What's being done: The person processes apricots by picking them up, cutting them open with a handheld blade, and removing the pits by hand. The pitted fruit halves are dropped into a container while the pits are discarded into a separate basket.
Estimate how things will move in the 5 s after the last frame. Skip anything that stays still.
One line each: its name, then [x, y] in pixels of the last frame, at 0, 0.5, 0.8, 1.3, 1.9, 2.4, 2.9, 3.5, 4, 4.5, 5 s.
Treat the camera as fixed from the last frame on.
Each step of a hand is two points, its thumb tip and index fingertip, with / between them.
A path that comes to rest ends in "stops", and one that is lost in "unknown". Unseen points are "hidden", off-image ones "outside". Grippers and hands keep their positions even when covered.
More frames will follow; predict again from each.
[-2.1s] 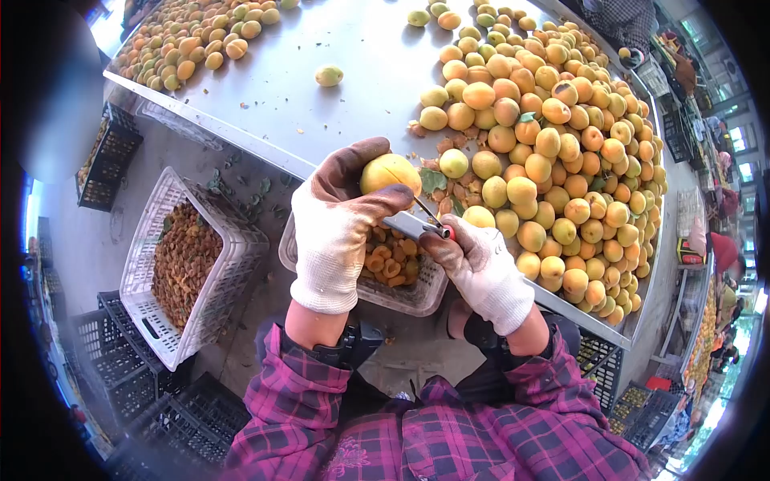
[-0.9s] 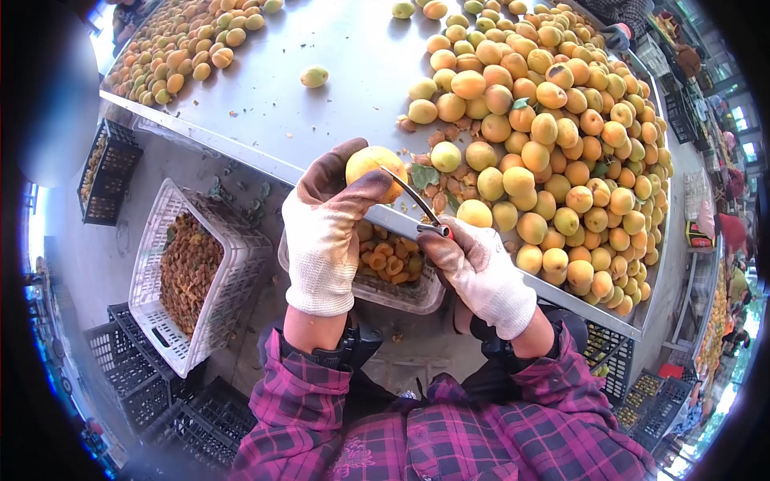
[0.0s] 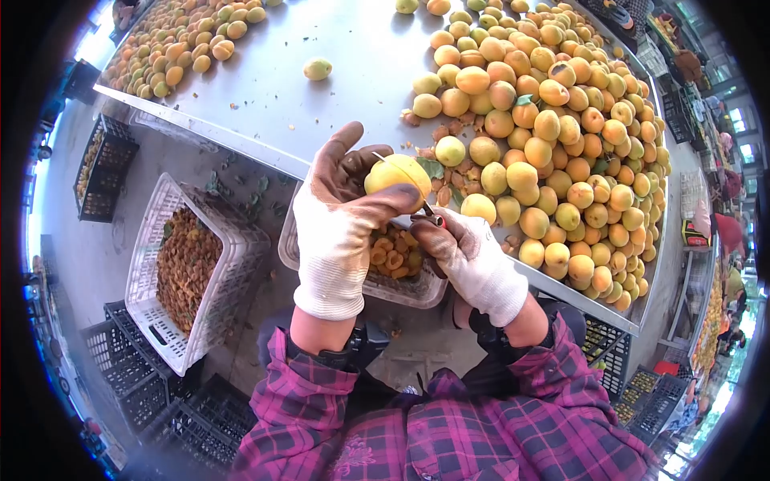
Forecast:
red-handled curved knife: [431, 215] [427, 218] [415, 223] [421, 224] [421, 232] [443, 200] [491, 154] [410, 211] [402, 219] stops
yellow-orange apricot with a red blush: [397, 183] [377, 195] [381, 191] [381, 196] [379, 207] [408, 172] [468, 120] [399, 176] [393, 182] [402, 177] [398, 186]
left hand: [415, 188]/[362, 134] [383, 215]/[372, 146] [412, 196]/[386, 137] [424, 207]/[390, 148] [422, 215]/[389, 151] [415, 182]/[393, 146] [388, 178]/[383, 152] [313, 175]/[315, 153] [307, 169]/[311, 152] [307, 170]/[312, 152] [331, 179]/[323, 154]
right hand: [418, 231]/[417, 235] [427, 240]/[425, 234] [410, 242]/[404, 221] [411, 244]/[399, 240] [413, 247]/[389, 256] [430, 209]/[414, 213] [486, 164]/[463, 180] [404, 224]/[392, 243] [392, 234]/[385, 254] [395, 226]/[392, 248] [397, 229]/[395, 254]

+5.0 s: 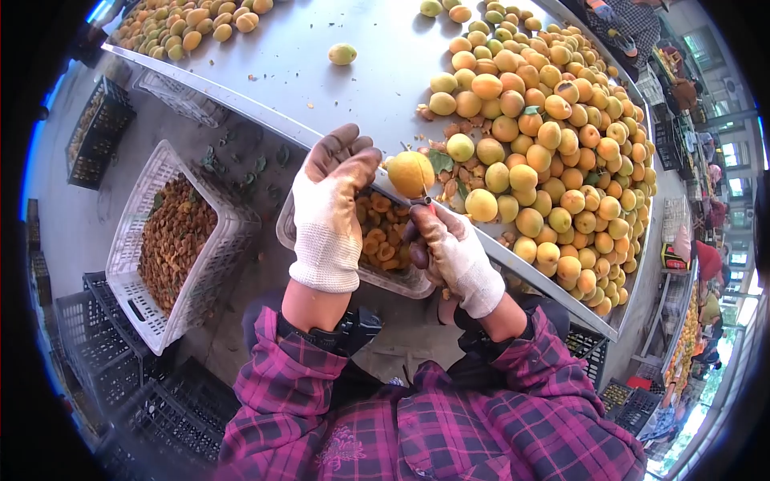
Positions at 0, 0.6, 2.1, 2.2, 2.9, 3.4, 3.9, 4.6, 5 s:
red-handled curved knife: [425, 200] [443, 203] [593, 154] [570, 164] [512, 161] [525, 172] [494, 194] [487, 198] [486, 203]
yellow-orange apricot with a red blush: [410, 173] [389, 160] [447, 177] stops
orange apricot: hidden hidden [533, 127] [537, 158] [480, 188] [446, 141] [454, 148] [435, 148] [436, 155]
left hand: [365, 151]/[354, 130] [423, 173]/[402, 129] [535, 143]/[536, 105] [540, 182]/[540, 133] [478, 179]/[487, 148] [442, 168]/[434, 111] [457, 175]/[446, 112] [432, 180]/[429, 111] [436, 185]/[433, 119]
right hand: [417, 208]/[410, 233] [447, 209]/[437, 249] [586, 154]/[564, 151] [556, 161]/[546, 158] [492, 181]/[483, 159] [527, 185]/[503, 172] [491, 215]/[497, 200] [484, 212]/[477, 200] [479, 219]/[480, 207]

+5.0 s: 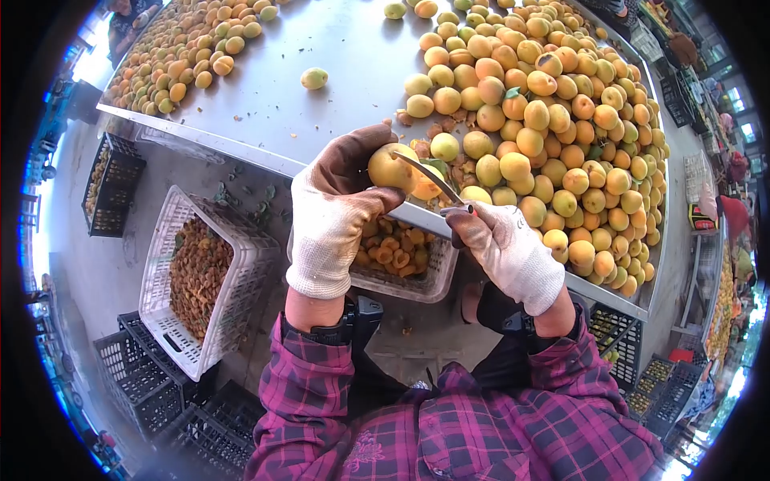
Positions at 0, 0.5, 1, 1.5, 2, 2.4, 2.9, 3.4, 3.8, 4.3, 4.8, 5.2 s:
red-handled curved knife: [460, 206] [434, 196] [435, 198] [440, 210] [414, 204] [420, 210] [423, 205] [421, 208] [411, 214] [414, 218] [425, 222] [414, 213]
orange apricot: [393, 168] [413, 158] [407, 165] [415, 180] [395, 170] [401, 177] [394, 171] [398, 175] [383, 181] [385, 192] [384, 190] [384, 182]
left hand: [398, 199]/[384, 133] [398, 158]/[410, 144] [422, 157]/[419, 160] [413, 159]/[427, 174] [390, 157]/[408, 171] [393, 159]/[419, 172] [399, 156]/[406, 158] [408, 170]/[410, 165] [398, 165]/[400, 168] [385, 163]/[401, 185] [424, 193]/[390, 180] [413, 183]/[401, 173]
right hand: [451, 225]/[458, 210] [419, 207]/[418, 210] [424, 211]/[421, 210] [426, 224]/[431, 211] [405, 214]/[395, 220] [409, 221]/[408, 213] [411, 223]/[413, 217] [408, 226]/[418, 208] [397, 233]/[413, 219] [403, 233]/[389, 237] [410, 239]/[420, 226] [404, 229]/[382, 237]

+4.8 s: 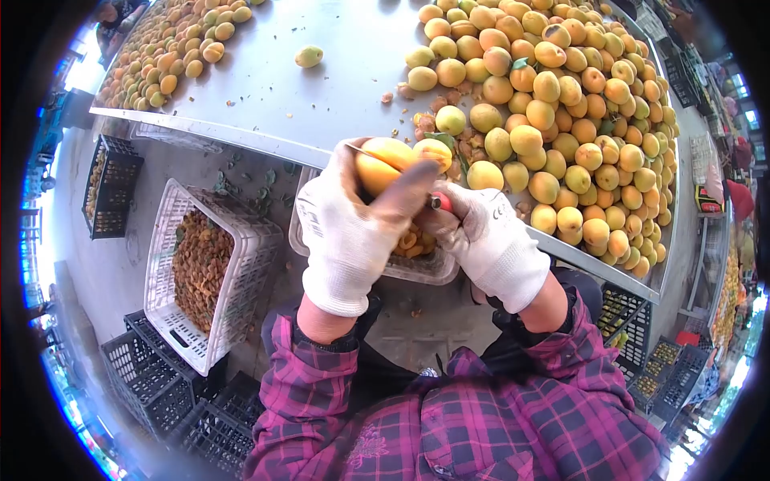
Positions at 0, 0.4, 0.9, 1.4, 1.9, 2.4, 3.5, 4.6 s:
red-handled curved knife: [434, 200] [422, 191] [453, 206] [458, 133] [449, 133] [605, 145] [527, 135] [427, 204]
orange apricot: [387, 166] [387, 156] [347, 147] [408, 181] [416, 169] [438, 197] [433, 210] hidden
left hand: [433, 167]/[393, 155] [420, 156]/[406, 146] [358, 156]/[352, 129] [396, 197]/[409, 151] [429, 212]/[393, 144] [445, 223]/[435, 173] [447, 235]/[433, 181] [416, 233]/[428, 204]
right hand: [418, 219]/[429, 204] [412, 209]/[388, 218] [447, 215]/[445, 233] [448, 146]/[430, 173] [440, 142]/[421, 175] [582, 113]/[530, 175] [502, 113]/[502, 162] [431, 226]/[438, 203]

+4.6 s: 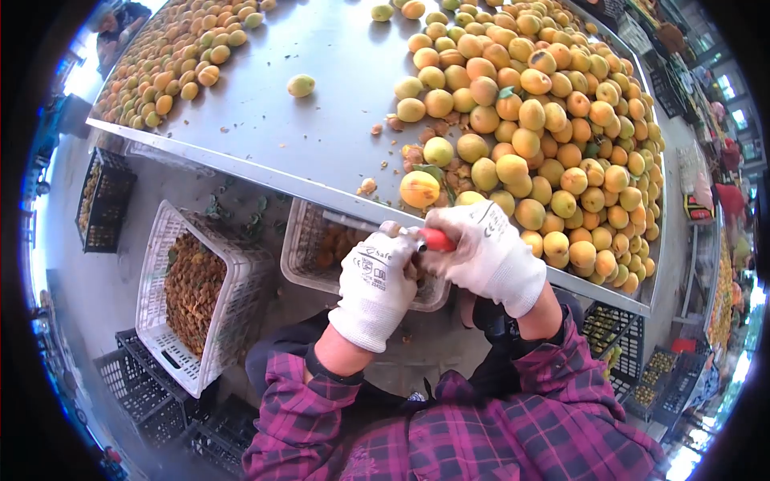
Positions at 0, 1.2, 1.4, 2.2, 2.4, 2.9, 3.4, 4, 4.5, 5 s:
red-handled curved knife: [415, 237] [590, 158] [514, 152] [487, 187] [451, 237] [448, 237] [440, 233] [427, 223] [423, 230] [419, 230]
yellow-green apricot: hidden hidden [510, 169] [404, 201] [395, 208] [386, 212] [394, 215] [386, 198] [393, 206] [386, 210]
left hand: [405, 263]/[416, 236] [439, 276]/[439, 246] [455, 266]/[453, 244] [436, 220]/[410, 172] [422, 233]/[398, 182] [404, 234]/[380, 188] [393, 208]/[398, 192] [416, 202]/[396, 168] [398, 192]/[411, 202] [394, 196]/[405, 199]
right hand: [419, 258]/[425, 236] [561, 170]/[570, 170] [501, 175]/[522, 165] [484, 208]/[471, 210] [459, 259]/[464, 252] [454, 257]/[465, 248] [423, 249]/[432, 245] [411, 240]/[402, 240] [413, 244]/[402, 245] [408, 249]/[401, 243]

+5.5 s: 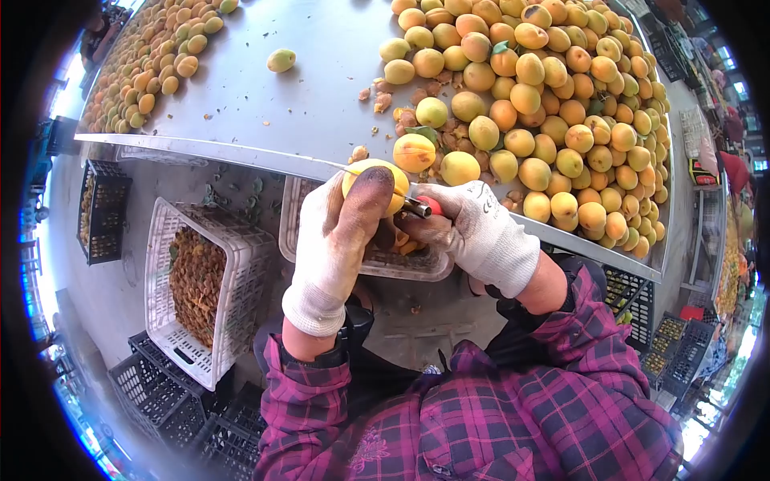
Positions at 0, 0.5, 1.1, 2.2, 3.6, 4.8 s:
red-handled curved knife: [414, 207] [414, 219] [398, 220] [451, 133] [453, 197] [456, 153]
yellow-green apricot: [375, 188] [375, 201] [362, 205] [357, 201] [330, 180] [344, 172]
left hand: [387, 174]/[404, 179] [386, 202]/[407, 181] [383, 220]/[389, 186] [350, 220]/[372, 145] [295, 159]/[328, 146] [309, 152]/[349, 148]
right hand: [400, 229]/[399, 209] [395, 241]/[394, 221] [388, 246]/[392, 262] [417, 168]/[403, 172] [363, 167]/[356, 167] [399, 133]/[380, 154]

